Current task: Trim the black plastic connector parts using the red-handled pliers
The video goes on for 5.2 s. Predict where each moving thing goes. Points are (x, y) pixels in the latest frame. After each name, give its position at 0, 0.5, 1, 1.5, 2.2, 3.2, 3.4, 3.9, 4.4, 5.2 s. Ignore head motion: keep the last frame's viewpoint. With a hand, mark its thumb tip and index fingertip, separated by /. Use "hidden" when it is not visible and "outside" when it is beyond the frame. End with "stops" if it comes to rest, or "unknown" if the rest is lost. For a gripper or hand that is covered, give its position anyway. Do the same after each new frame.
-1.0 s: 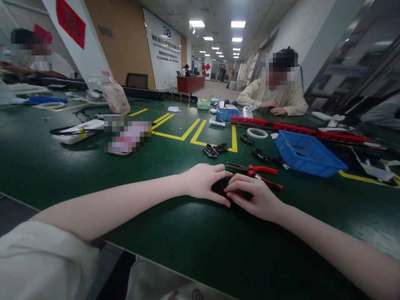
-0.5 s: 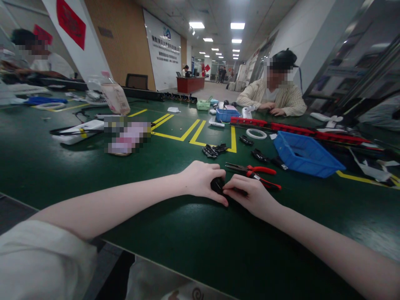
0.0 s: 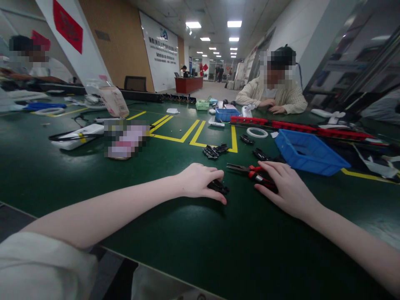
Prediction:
red-handled pliers: (253, 173) (257, 175) (255, 176) (259, 181) (253, 186) (255, 190) (255, 191) (256, 191) (255, 193) (253, 192)
left hand: (226, 205)/(216, 183) (226, 201)/(221, 184) (215, 195)/(214, 180) (215, 191)/(206, 181) (215, 191)/(208, 181) (216, 191)/(210, 180) (216, 191)/(212, 181) (218, 194)/(212, 183) (216, 195)/(208, 186) (217, 198)/(209, 184)
right hand: (256, 185)/(258, 164) (259, 188)/(264, 175) (257, 190)/(262, 175) (264, 194)/(264, 175) (263, 200)/(260, 181) (262, 205)/(261, 184) (263, 206)/(260, 184) (262, 210)/(260, 187) (264, 209)/(259, 188) (260, 209)/(255, 186)

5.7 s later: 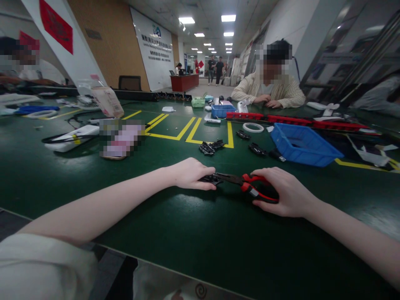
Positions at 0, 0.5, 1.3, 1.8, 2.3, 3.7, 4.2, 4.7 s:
red-handled pliers: (248, 182) (249, 186) (251, 184) (250, 184) (252, 185) (254, 185) (256, 187) (261, 185)
left hand: (216, 190)/(207, 180) (215, 194)/(207, 181) (216, 193)/(213, 180) (217, 194)/(213, 181) (217, 193)/(213, 181) (221, 182)/(219, 188) (219, 194)/(224, 183) (218, 190)/(222, 180)
right hand: (255, 200)/(250, 177) (258, 202)/(253, 178) (257, 200)/(252, 180) (258, 201)/(252, 181) (258, 202)/(252, 182) (259, 202)/(254, 182) (263, 203)/(255, 182) (267, 200)/(261, 182)

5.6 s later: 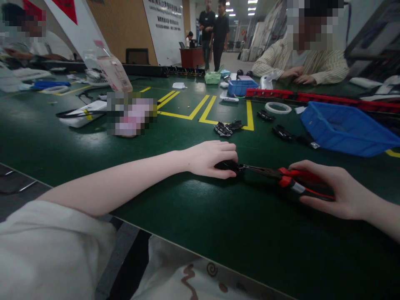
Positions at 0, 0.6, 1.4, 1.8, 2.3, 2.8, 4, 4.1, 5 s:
red-handled pliers: (286, 177) (283, 177) (284, 177) (282, 177) (281, 174) (280, 173) (280, 176) (280, 175) (282, 166)
left hand: (234, 176)/(234, 166) (233, 178)/(234, 168) (231, 175)/(231, 166) (233, 179)/(232, 168) (233, 177)/(240, 165) (234, 177)/(237, 168) (233, 177)/(241, 165) (233, 175)/(246, 160) (233, 179)/(243, 166)
right hand: (295, 195)/(286, 173) (293, 195)/(284, 172) (294, 196)/(285, 173) (292, 196)/(283, 174) (290, 192)/(284, 171) (288, 192)/(282, 171) (290, 192)/(279, 170) (291, 195)/(279, 171) (293, 184)/(283, 160)

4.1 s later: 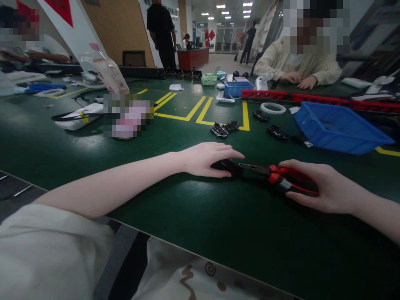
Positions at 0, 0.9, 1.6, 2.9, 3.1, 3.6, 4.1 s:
red-handled pliers: (275, 174) (277, 165) (280, 165) (277, 151) (273, 150) (271, 156) (275, 154)
black plastic connector part: (228, 167) (229, 168) (225, 163) (226, 163) (227, 163) (236, 156) (247, 163)
left hand: (229, 175)/(242, 160) (230, 179)/(239, 166) (234, 170)/(234, 172) (232, 177)/(235, 164) (232, 176)/(236, 161) (244, 165)/(241, 157) (263, 179)/(250, 168)
right hand: (286, 194)/(274, 170) (287, 182)/(278, 159) (283, 175)/(274, 160) (279, 157)/(268, 146) (269, 154)/(264, 149) (272, 156)/(266, 148) (271, 157)/(270, 150)

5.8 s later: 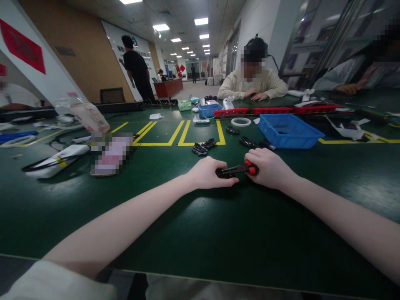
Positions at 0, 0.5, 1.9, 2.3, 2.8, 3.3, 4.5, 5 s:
left hand: (238, 182)/(221, 180) (238, 180)/(226, 172) (232, 177)/(221, 177) (233, 178)/(223, 178) (233, 176)/(222, 178) (235, 178)/(223, 175) (229, 174)/(233, 168) (227, 179)/(240, 163)
right hand: (248, 170)/(248, 168) (248, 168)/(251, 168) (248, 169)/(249, 168) (248, 171)/(249, 169) (250, 169)/(252, 168) (251, 166)/(252, 165) (251, 168)/(253, 169) (256, 170)/(257, 170)

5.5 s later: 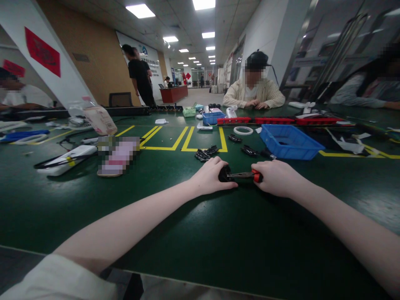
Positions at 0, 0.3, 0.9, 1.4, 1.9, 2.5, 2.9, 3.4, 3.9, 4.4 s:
left hand: (237, 187)/(230, 167) (237, 185)/(229, 167) (240, 183)/(232, 169) (239, 186)/(238, 167) (240, 187)/(238, 169) (239, 190)/(238, 159) (240, 192)/(236, 164) stops
right hand: (257, 181)/(255, 179) (257, 180)/(256, 178) (248, 175)/(250, 170) (248, 173)/(252, 170) (247, 170)/(253, 172) (245, 172)/(253, 177) (244, 173)/(252, 180) (243, 172)/(251, 180) (243, 171)/(250, 180) (246, 168)/(243, 169)

